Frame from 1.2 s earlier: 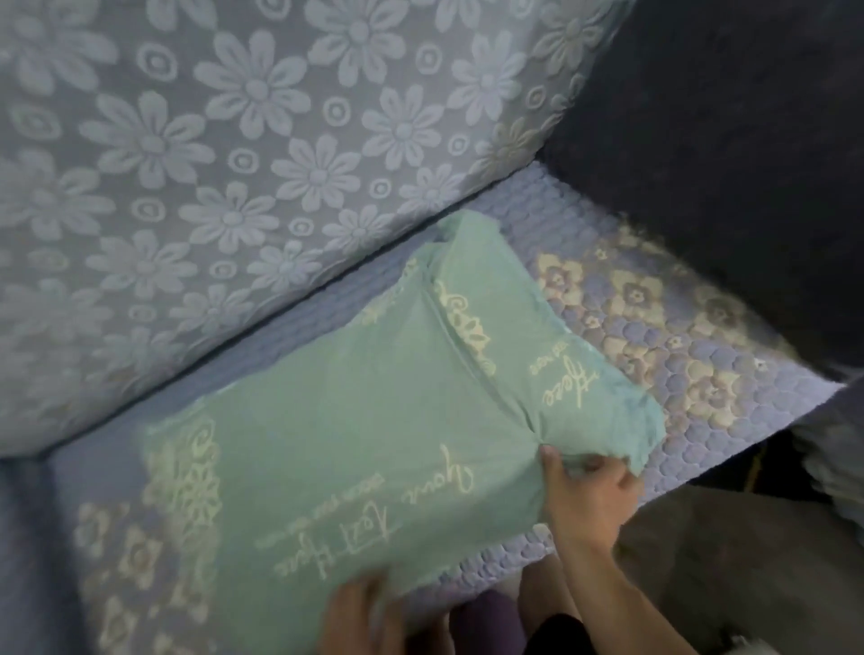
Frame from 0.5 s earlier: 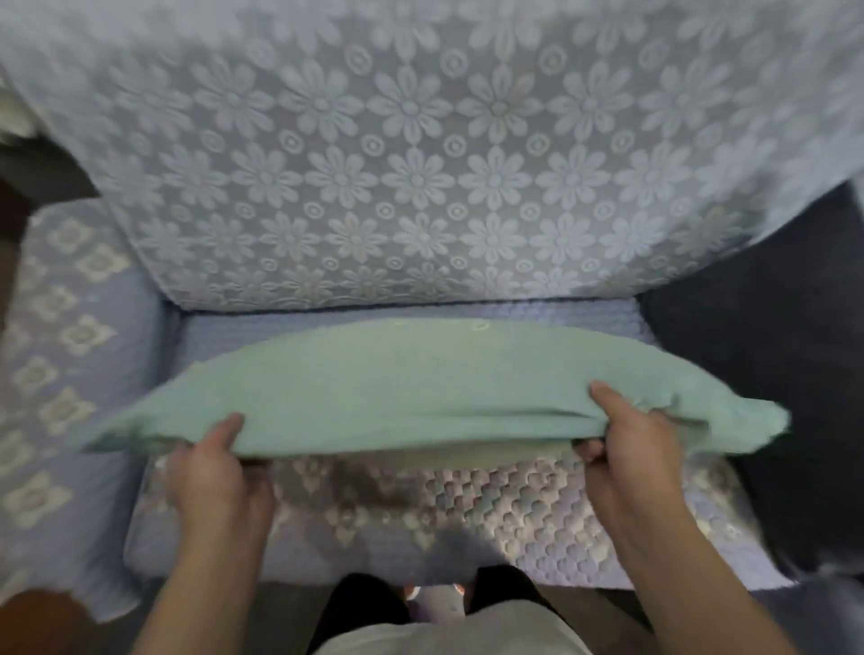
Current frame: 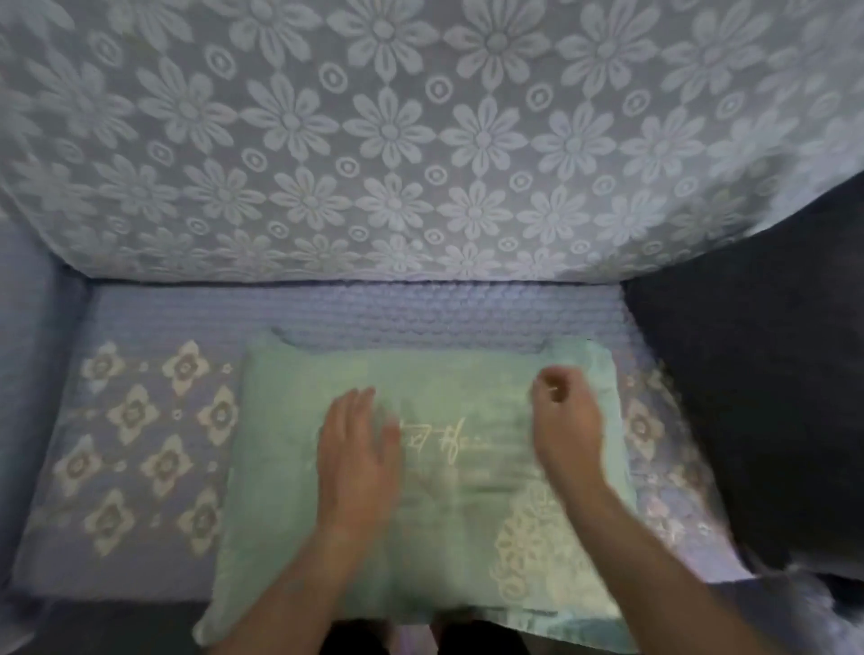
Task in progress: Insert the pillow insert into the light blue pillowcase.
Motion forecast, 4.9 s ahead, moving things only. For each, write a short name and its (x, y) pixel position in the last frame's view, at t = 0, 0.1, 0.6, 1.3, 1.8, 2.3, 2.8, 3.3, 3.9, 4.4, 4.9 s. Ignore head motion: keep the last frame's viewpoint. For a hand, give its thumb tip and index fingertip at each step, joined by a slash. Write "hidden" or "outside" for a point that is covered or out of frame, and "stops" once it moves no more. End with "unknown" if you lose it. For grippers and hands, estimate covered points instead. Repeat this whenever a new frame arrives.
light green printed pillow: (425, 479) (425, 482) (443, 479) (449, 466) (445, 456) (441, 452) (458, 483) (468, 451) stops
dark gray cushion: (769, 392) (769, 392) (769, 392) (769, 392) (769, 392) (769, 392) (769, 392) (730, 397) (696, 333) (440, 414) (110, 270)
purple stool: (412, 642) (412, 642) (412, 642) (412, 642) outside outside stops
left hand: (388, 419)/(372, 397) (414, 460)/(406, 421) (340, 428)/(323, 398) (253, 468)/(238, 476) outside (284, 519)/(252, 539) (415, 545)/(400, 512) (760, 514)/(760, 516) outside (279, 462)/(310, 499) outside
right hand: (539, 382)/(536, 379) (441, 430)/(444, 405) (546, 417)/(573, 394) (570, 460)/(614, 470) (617, 484)/(631, 479) (611, 488)/(636, 500) (811, 525)/(822, 494) outside outside (600, 380)/(602, 366) (144, 174)/(189, 194)

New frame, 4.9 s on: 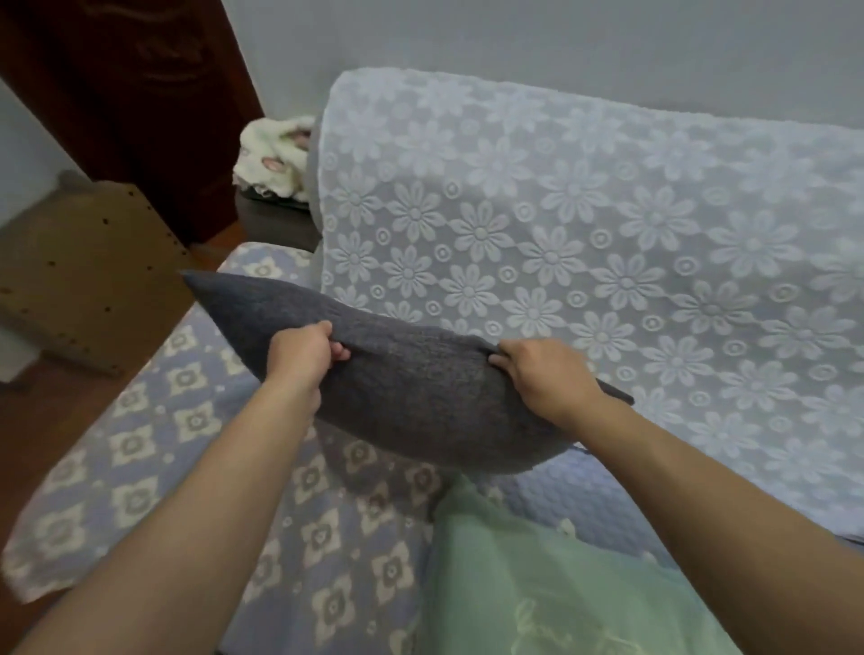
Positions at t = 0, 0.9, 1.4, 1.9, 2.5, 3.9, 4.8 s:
light green printed pillow: (567, 594) (567, 594) (567, 594) (567, 594) (567, 594) outside outside
dark gray cushion: (405, 385) (398, 401) stops
dark gray cushion: outside outside outside outside outside (693, 490) (693, 490)
left hand: (328, 321)/(340, 335) outside outside outside outside (487, 592)/(442, 592) outside
right hand: (494, 352)/(510, 368) outside outside outside outside outside outside

